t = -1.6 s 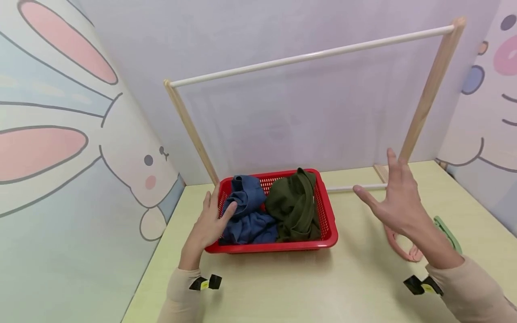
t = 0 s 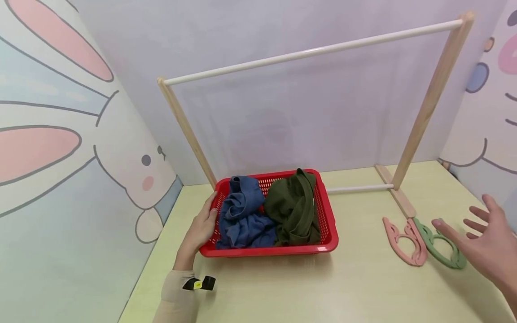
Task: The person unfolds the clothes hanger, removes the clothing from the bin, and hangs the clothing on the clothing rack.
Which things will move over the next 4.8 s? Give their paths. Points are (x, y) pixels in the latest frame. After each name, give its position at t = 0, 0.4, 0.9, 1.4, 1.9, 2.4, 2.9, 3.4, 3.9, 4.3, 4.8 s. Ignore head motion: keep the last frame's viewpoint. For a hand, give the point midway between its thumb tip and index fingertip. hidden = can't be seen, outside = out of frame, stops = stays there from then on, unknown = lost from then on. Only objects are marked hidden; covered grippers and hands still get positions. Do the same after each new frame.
green folding clothes hanger: (441, 249) (441, 249) (440, 245) (441, 245) (445, 244) (454, 234) (422, 183) (367, 163) (356, 159) (352, 161) (353, 164)
right hand: (472, 209) (462, 226) (450, 239) (450, 243) (452, 243) (456, 228) (423, 176) (367, 160) (359, 161) (355, 163) (352, 165)

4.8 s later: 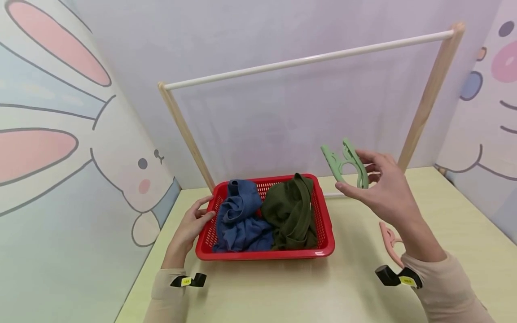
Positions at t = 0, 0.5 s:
left hand: (210, 206) (231, 184)

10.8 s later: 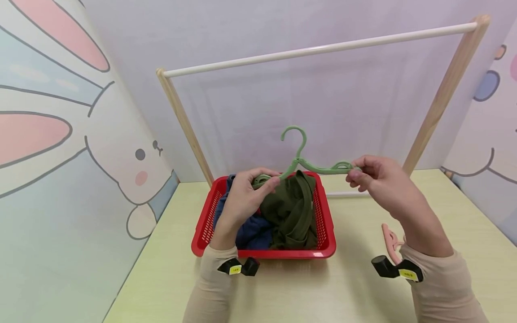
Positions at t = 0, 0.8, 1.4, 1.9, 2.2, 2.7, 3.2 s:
green folding clothes hanger: (297, 159) (300, 162) (297, 158) (297, 161) (285, 158) (276, 153) (275, 153)
left hand: (281, 180) (280, 183) (281, 180) (277, 180) (269, 178) (260, 174) (255, 172)
right hand: (350, 175) (343, 173) (342, 165) (350, 159) (358, 158) (365, 164) (364, 171)

